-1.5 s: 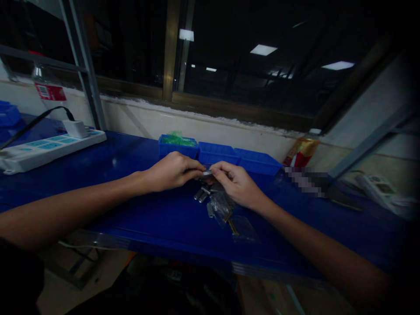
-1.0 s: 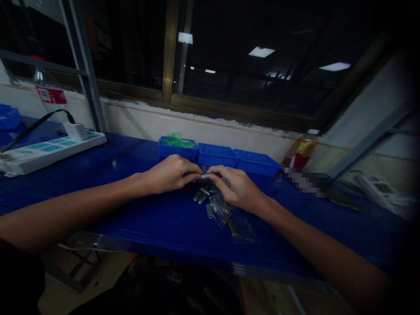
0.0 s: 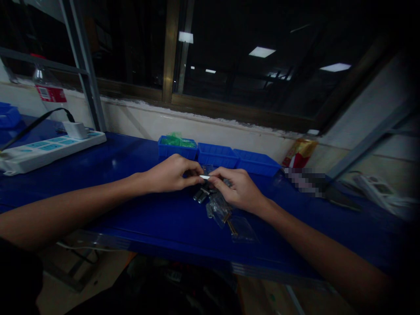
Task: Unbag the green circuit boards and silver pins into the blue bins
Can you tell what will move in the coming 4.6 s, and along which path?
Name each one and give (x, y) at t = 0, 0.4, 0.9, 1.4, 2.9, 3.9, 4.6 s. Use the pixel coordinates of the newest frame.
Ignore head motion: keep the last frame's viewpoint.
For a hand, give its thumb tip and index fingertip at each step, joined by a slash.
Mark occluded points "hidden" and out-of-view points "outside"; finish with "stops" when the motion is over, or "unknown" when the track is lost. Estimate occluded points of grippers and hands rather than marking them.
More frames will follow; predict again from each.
small silver metal pin: (205, 178) (203, 177) (203, 177) (231, 158) hidden hidden hidden
small silver metal pin: hidden hidden hidden hidden (192, 186) (207, 174) (207, 175)
left hand: (204, 182)/(205, 180) (201, 180)/(202, 178) (202, 180)/(201, 177) (194, 184)/(195, 180) (189, 185)/(191, 184) (203, 173)/(204, 173) (203, 178)/(206, 173)
right hand: (210, 178)/(208, 182) (212, 174)/(211, 181) (210, 179)/(207, 177) (236, 159)/(235, 156) (232, 164)/(232, 158) (209, 178)/(206, 173) (208, 168)/(214, 171)

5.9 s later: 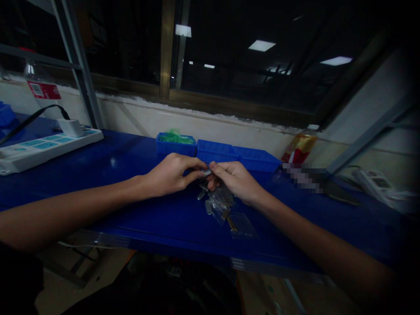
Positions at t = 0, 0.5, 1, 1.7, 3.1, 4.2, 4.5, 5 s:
small silver metal pin: (206, 172) (207, 168) (207, 171) (208, 174) (210, 168) (209, 172) (210, 168) (209, 164)
left hand: (204, 174)/(209, 171) (204, 169)/(207, 171) (205, 174)/(206, 179) (205, 176)/(206, 182) (205, 172)/(206, 178) (204, 168)/(204, 170) (205, 172)/(209, 160) (203, 164)/(205, 161)
right hand: (208, 163)/(207, 181) (211, 169)/(209, 163) (209, 165)/(207, 171) (210, 168)/(208, 166) (213, 172)/(210, 165) (211, 162)/(211, 179) (213, 158)/(215, 177) (210, 173)/(210, 156)

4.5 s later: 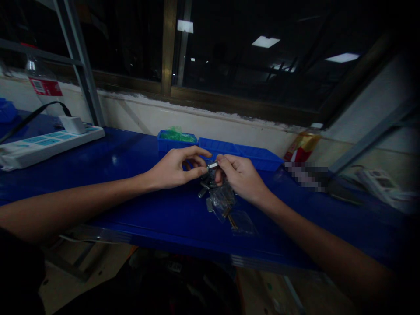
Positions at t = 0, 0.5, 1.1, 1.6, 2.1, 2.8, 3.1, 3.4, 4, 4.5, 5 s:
small silver metal pin: (212, 165) (211, 161) (213, 162) (210, 165) (235, 150) hidden hidden hidden hidden hidden hidden
small silver metal pin: (202, 192) (202, 192) (202, 192) (202, 192) (203, 189) (199, 169) (200, 173) (192, 187) (195, 175) (201, 174) (200, 177)
left hand: (206, 169)/(211, 158) (205, 162)/(206, 158) (210, 165)/(209, 157) (207, 163)/(206, 167) (202, 189)/(201, 187) (200, 171)/(200, 169) (200, 168)/(203, 166) (197, 175)/(200, 174) (191, 176)/(192, 175) (194, 173)/(199, 174) (196, 179)/(197, 181)
right hand: (215, 156)/(217, 175) (212, 170)/(212, 154) (218, 163)/(214, 162) (215, 168)/(212, 165) (238, 150)/(236, 149) (213, 169)/(211, 162) (206, 177)/(206, 172) (204, 176)/(202, 174) (194, 179)/(197, 178) (200, 178)/(198, 176) (199, 182)/(199, 182)

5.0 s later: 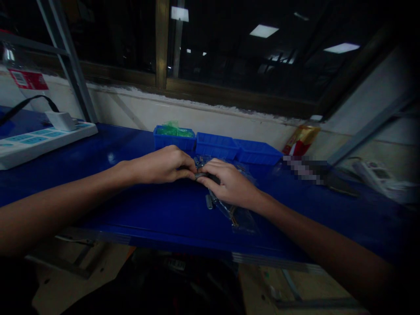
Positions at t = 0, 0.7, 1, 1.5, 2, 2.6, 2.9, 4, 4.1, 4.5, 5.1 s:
small silver metal pin: (199, 174) (204, 168) (202, 169) (207, 166) (204, 168) (205, 165) (204, 164) (207, 162) (207, 162) (205, 165) (205, 166)
left hand: (195, 176)/(196, 178) (197, 170)/(197, 173) (197, 170)/(201, 171) (198, 167)/(199, 171) (199, 169)/(202, 172) (198, 166)/(199, 173) (199, 167)/(199, 175) (201, 165)/(203, 172) stops
right hand: (198, 179)/(198, 179) (207, 171)/(202, 168) (207, 169)/(204, 174) (210, 171)/(205, 165) (208, 169)/(206, 171) (206, 169)/(204, 164) (209, 167)/(204, 166) (210, 166)/(205, 162) (210, 166)/(205, 163) (210, 165)/(204, 168) (210, 166)/(205, 168)

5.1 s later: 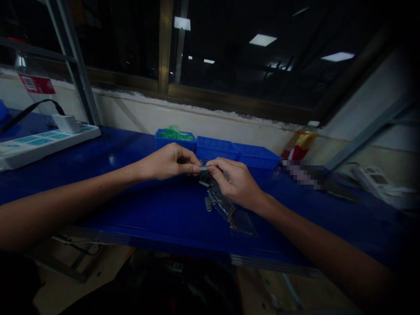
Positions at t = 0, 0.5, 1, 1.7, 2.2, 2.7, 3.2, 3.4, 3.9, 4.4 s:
small silver metal pin: (204, 169) (207, 167) (205, 168) (205, 168) (207, 166) (219, 152) hidden hidden hidden hidden
small silver metal pin: (204, 184) (204, 184) (204, 184) (204, 184) (204, 184) (204, 184) (204, 184) (204, 184) (201, 185) (205, 173)
left hand: (199, 171)/(200, 173) (201, 168)/(201, 174) (200, 170)/(201, 174) (202, 171)/(200, 179) (201, 169)/(202, 175) (196, 173)/(201, 174) (193, 182)/(199, 184) (200, 185)/(206, 180) (196, 185)/(200, 182) (200, 176)/(201, 176)
right hand: (208, 169)/(204, 171) (212, 171)/(207, 166) (209, 170)/(205, 172) (211, 168)/(208, 170) (211, 171)/(209, 163) (224, 151)/(223, 157) (234, 149)/(236, 149) (229, 150)/(231, 148) (203, 180)/(202, 171) (206, 179)/(203, 172)

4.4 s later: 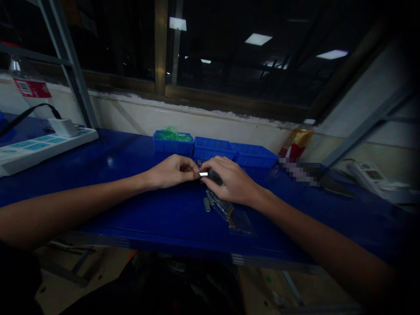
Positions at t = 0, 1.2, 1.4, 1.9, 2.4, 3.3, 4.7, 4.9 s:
small silver metal pin: (203, 174) (204, 163) (203, 165) (205, 171) (206, 167) (210, 164) (209, 169) (210, 168)
right hand: (204, 180)/(201, 173) (207, 172)/(204, 164) (208, 170)/(204, 170) (206, 170)/(206, 176) (208, 172)/(204, 172) (213, 172)/(207, 169) (211, 167)/(213, 182) (211, 165)/(214, 182)

